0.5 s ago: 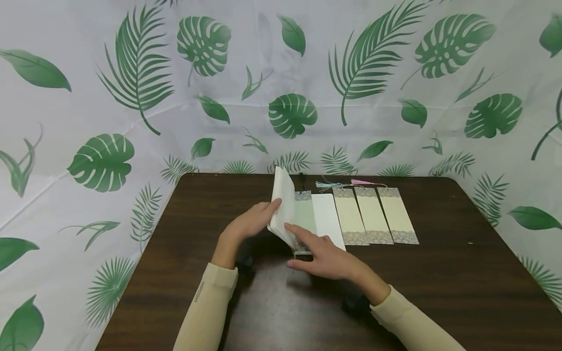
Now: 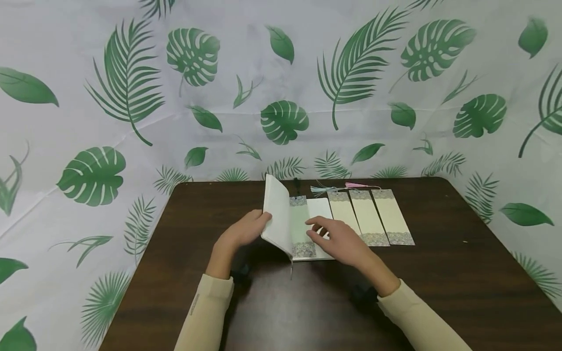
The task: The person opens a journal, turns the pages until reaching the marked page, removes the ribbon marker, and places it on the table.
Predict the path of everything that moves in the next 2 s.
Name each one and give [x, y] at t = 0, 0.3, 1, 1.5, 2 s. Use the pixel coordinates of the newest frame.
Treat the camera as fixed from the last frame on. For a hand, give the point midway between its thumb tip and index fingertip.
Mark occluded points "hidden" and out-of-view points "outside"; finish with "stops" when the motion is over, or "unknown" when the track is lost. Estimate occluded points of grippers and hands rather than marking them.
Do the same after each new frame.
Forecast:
pale green bookmark with patterned ends: [301, 227] [301, 227] [301, 227] [301, 225] [322, 211]
left hand: [274, 218] [275, 220] [276, 211] [275, 213] [279, 207]
right hand: [307, 230] [316, 229] [313, 229] [312, 215] [334, 203]

